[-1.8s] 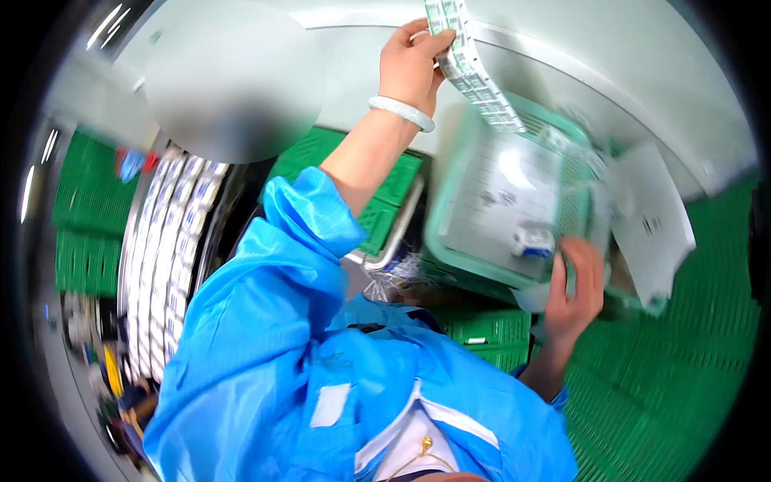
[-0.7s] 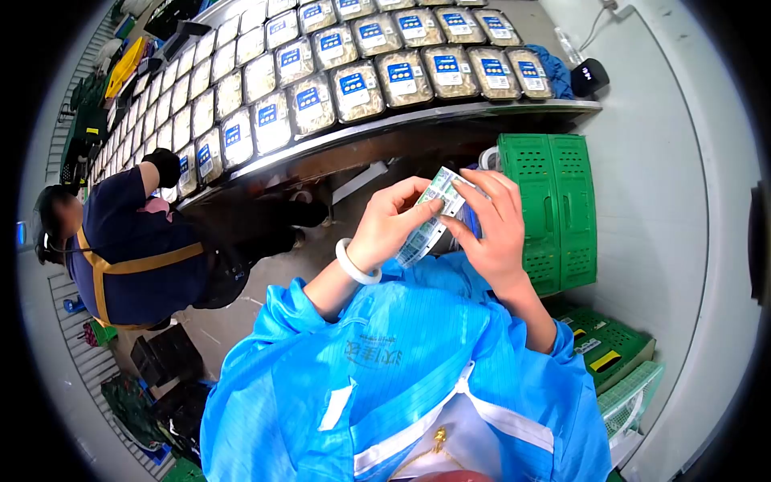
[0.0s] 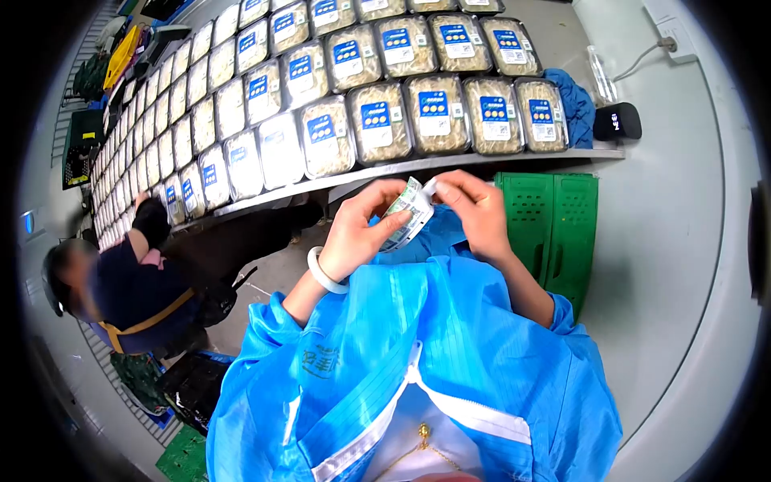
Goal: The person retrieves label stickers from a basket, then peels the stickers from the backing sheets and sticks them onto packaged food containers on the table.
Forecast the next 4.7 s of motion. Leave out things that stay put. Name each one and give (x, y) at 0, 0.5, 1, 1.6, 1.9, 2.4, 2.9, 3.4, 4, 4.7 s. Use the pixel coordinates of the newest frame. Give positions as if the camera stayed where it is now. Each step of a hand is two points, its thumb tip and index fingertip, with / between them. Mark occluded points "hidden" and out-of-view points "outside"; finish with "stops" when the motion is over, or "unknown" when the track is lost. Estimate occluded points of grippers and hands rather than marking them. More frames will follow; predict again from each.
white backing sheet of green label stickers: (410, 214) (482, 120) (467, 114) (451, 107) (443, 116) (442, 125) (440, 111) (427, 93) (405, 57) (408, 29)
small green label sticker: hidden hidden hidden hidden (451, 95) (463, 88) (487, 99) stops
small green label sticker: hidden hidden hidden hidden hidden hidden hidden hidden (510, 42) outside
left hand: (410, 216)/(409, 191) (477, 130)/(477, 106) (466, 114)/(470, 92) (452, 106)/(452, 101) (443, 116)/(442, 103) (442, 126)/(443, 106) (441, 109)/(447, 95) (422, 89)/(410, 97) (404, 48)/(399, 52) (405, 22)/(403, 27)
right hand: (439, 187)/(431, 188) (499, 108)/(504, 90) (544, 100)/(544, 102) (459, 94)/(462, 83) (461, 91)/(460, 92) (456, 98)/(462, 89) (490, 99)/(495, 102) (432, 80)/(436, 72) (505, 24)/(507, 29) outside

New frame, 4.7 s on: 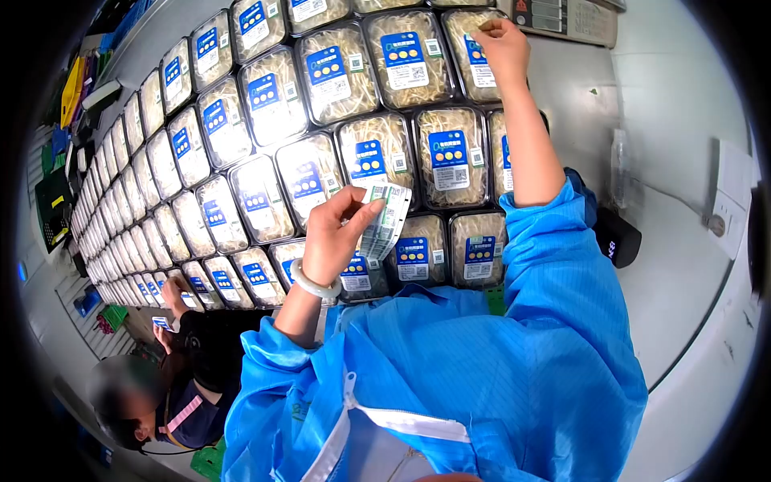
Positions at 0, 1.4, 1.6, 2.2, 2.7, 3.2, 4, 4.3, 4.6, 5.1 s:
white backing sheet of green label stickers: (383, 219) (334, 198) (318, 198) (307, 202) (310, 202) (280, 198) (291, 245) (297, 257) (264, 254) (252, 235)
small green label sticker: hidden hidden hidden hidden hidden hidden hidden (303, 226) (392, 43) (346, 50)
small green label sticker: hidden hidden hidden hidden hidden hidden hidden hidden (395, 59) (311, 58)
left hand: (378, 206)/(375, 207) (330, 182)/(312, 201) (320, 166)/(315, 174) (303, 175)/(306, 191) (302, 176)/(306, 191) (264, 170)/(270, 193) (288, 227)/(281, 233) (299, 239)/(279, 254) (256, 235)/(248, 250) (242, 213)/(238, 231)
right hand: (471, 33)/(481, 30) (339, 164)/(343, 150) (323, 160)/(326, 148) outside outside outside (285, 223)/(283, 201) (299, 227)/(301, 214) (389, 41)/(397, 46) (305, 54)/(322, 46)

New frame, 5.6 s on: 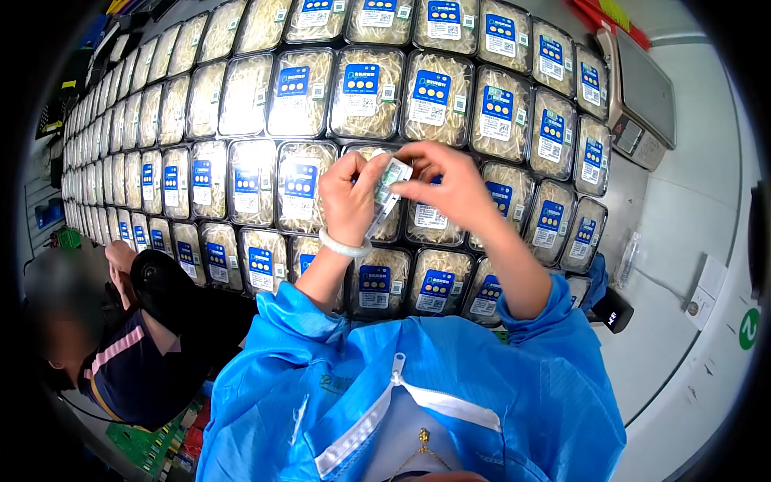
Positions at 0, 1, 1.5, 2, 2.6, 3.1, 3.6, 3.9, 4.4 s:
white backing sheet of green label stickers: (388, 190) (370, 197) (356, 211) (356, 206) (345, 182) (346, 246) (327, 252) (328, 246) (342, 251)
small green label sticker: hidden (393, 162) (498, 19) (438, 5) (427, 3) (427, 3) (427, 3) (427, 3) hidden
small green label sticker: hidden hidden hidden hidden hidden (350, 201) (434, 79) (428, 75) (422, 74)
small green label sticker: hidden hidden hidden hidden hidden hidden (441, 92) (432, 89) (430, 177)
left hand: (384, 157)/(366, 184) (376, 186)/(345, 201) (359, 195)/(339, 209) (361, 192)/(339, 206) (342, 168)/(329, 188) (347, 209)/(342, 211) (325, 214)/(304, 233) (328, 214)/(307, 233) (337, 217)/(316, 238)
right hand: (399, 183)/(407, 158) (405, 152)/(409, 145) (496, 9)/(502, 15) outside (344, 188)/(350, 153) (352, 212)/(359, 192) (441, 79)/(443, 80) (433, 73)/(448, 72) (436, 173)/(450, 172)

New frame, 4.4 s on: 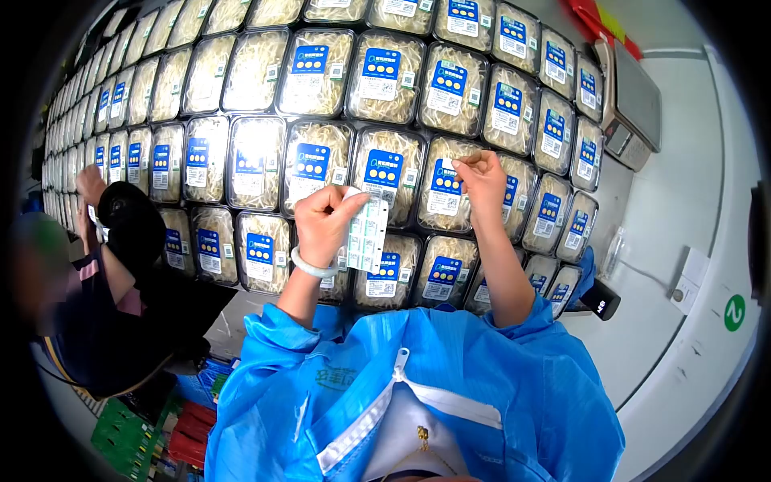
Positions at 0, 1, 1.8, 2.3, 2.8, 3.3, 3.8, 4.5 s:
white backing sheet of green label stickers: (366, 233) (412, 279) (389, 299) (383, 276) (391, 276) (386, 280) (447, 316) (440, 355)
small green label sticker: hidden hidden hidden (479, 221) (504, 179) stops
left hand: (362, 198)/(339, 219) (421, 261)/(411, 257) (402, 286)/(384, 275) (382, 274)/(370, 271) (394, 274)/(391, 266) (390, 267)/(387, 256) (450, 298)/(442, 300) (447, 344)/(432, 342)
right hand: (454, 160)/(467, 160) (433, 266)/(439, 250) (410, 284)/(417, 270) (487, 226)/(487, 222) (511, 179)/(517, 183) (551, 198)/(568, 197) (461, 305)/(467, 298) (457, 346)/(458, 337)

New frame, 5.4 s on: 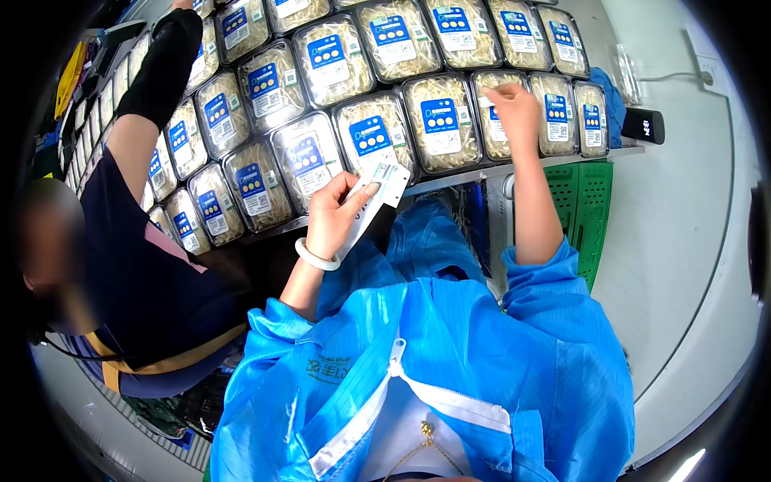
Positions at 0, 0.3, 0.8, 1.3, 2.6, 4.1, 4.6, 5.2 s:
white backing sheet of green label stickers: (376, 196) (365, 192) (350, 205) (339, 220) (319, 228) (306, 211) (275, 215) (261, 235)
small green label sticker: hidden hidden hidden hidden hidden (362, 142) (365, 135) (291, 149)
left hand: (374, 188)/(365, 196) (359, 185)/(352, 193) (353, 179)/(353, 176) (343, 197)/(334, 207) (300, 193)/(328, 198) (301, 209)/(295, 228) (278, 213)/(268, 236) (259, 223)/(260, 214)
right hand: (483, 90)/(490, 93) (432, 98)/(443, 84) (368, 195)/(369, 181) (357, 200)/(355, 185) (344, 201)/(342, 181) (362, 137)/(366, 133) (351, 125)/(366, 121) (259, 216)/(258, 188)

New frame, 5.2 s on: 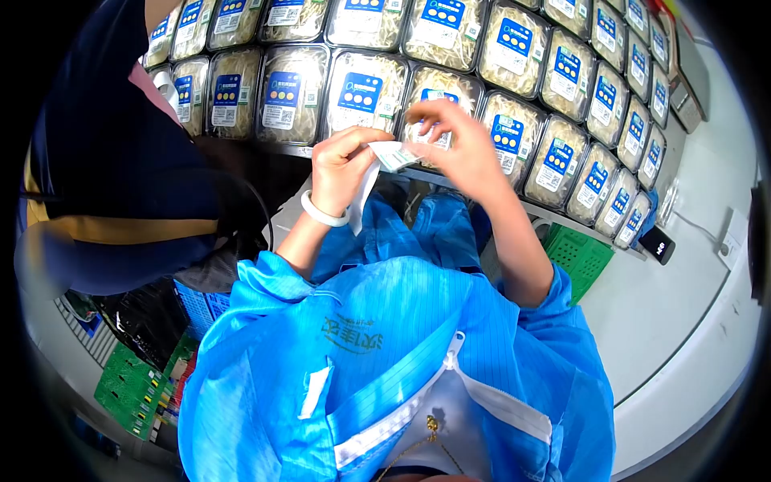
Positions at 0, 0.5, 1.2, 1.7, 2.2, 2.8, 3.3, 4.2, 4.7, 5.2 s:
white backing sheet of green label stickers: (379, 166) (398, 170) (424, 182) (450, 155) (435, 126) (444, 99) (442, 112) (452, 117) (443, 100) (412, 120)
small green label sticker: hidden hidden hidden hidden (500, 79) (486, 31) (483, 43) (493, 69) (515, 21) outside
left hand: (375, 150)/(387, 141) (396, 159)/(398, 153) (431, 157)/(446, 151) (454, 138)/(459, 134) (433, 112)/(439, 105) (457, 77)/(466, 60) (445, 89)/(464, 78) (454, 102)/(474, 94) (436, 87)/(462, 74) (421, 80)/(427, 39)
right hand: (404, 147)/(415, 115) (420, 178)/(418, 152) (457, 176)/(463, 144) (483, 159)/(482, 133) (499, 102)/(500, 95) (490, 67)/(498, 56) (487, 76)/(486, 59) (493, 86)/(495, 82) (515, 22)/(532, 19) (446, 79)/(445, 58)

